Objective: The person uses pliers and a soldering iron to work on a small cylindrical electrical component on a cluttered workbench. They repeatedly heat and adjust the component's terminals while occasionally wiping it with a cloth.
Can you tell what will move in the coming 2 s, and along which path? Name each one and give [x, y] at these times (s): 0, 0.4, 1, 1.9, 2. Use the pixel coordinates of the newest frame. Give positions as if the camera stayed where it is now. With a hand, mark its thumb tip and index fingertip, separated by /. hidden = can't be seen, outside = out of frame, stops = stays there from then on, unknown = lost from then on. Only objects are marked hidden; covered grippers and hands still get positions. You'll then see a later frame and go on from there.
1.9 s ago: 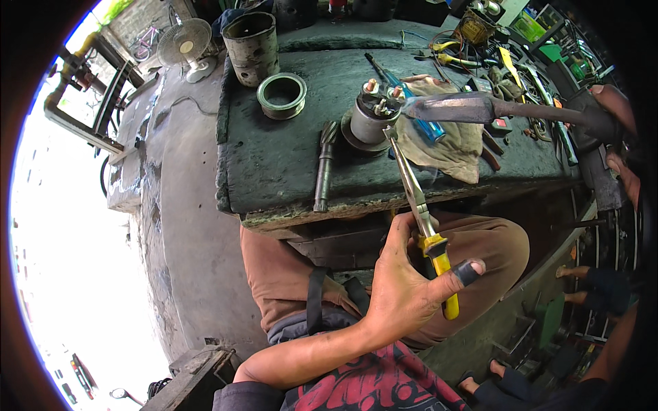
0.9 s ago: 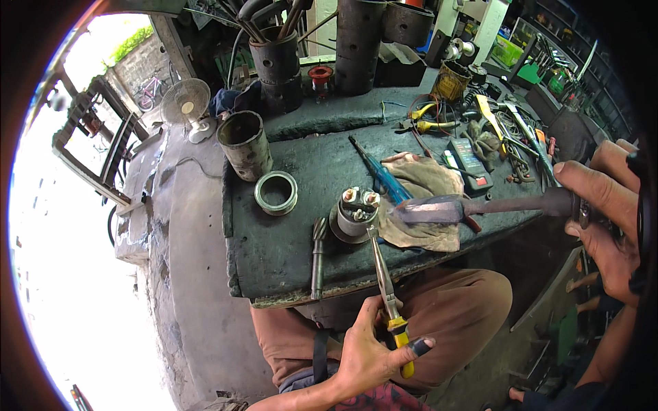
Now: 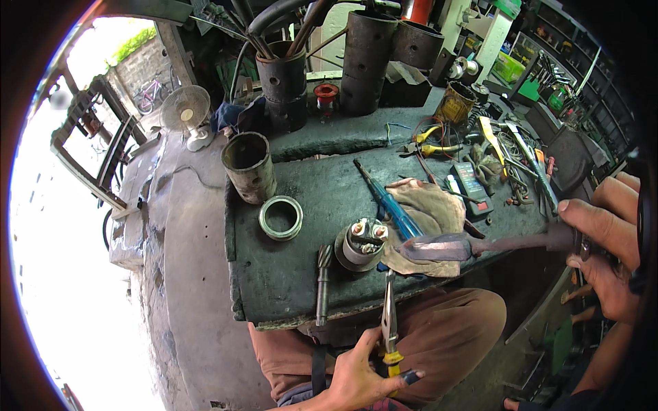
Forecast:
yellow-handled long-nose pliers: [390, 337] [306, 334] [266, 284] [268, 252] [270, 250]
large soldering iron: [498, 246] [519, 226] [514, 186] [509, 232] [506, 244]
left hand: [415, 372]/[384, 336] [335, 373]/[315, 331] [278, 326]/[256, 285] [275, 298]/[256, 256] [275, 295]/[257, 253]
right hand: [584, 253]/[568, 213] [584, 258]/[594, 201] [568, 224]/[580, 197] [561, 262]/[574, 219] [564, 271]/[577, 225]

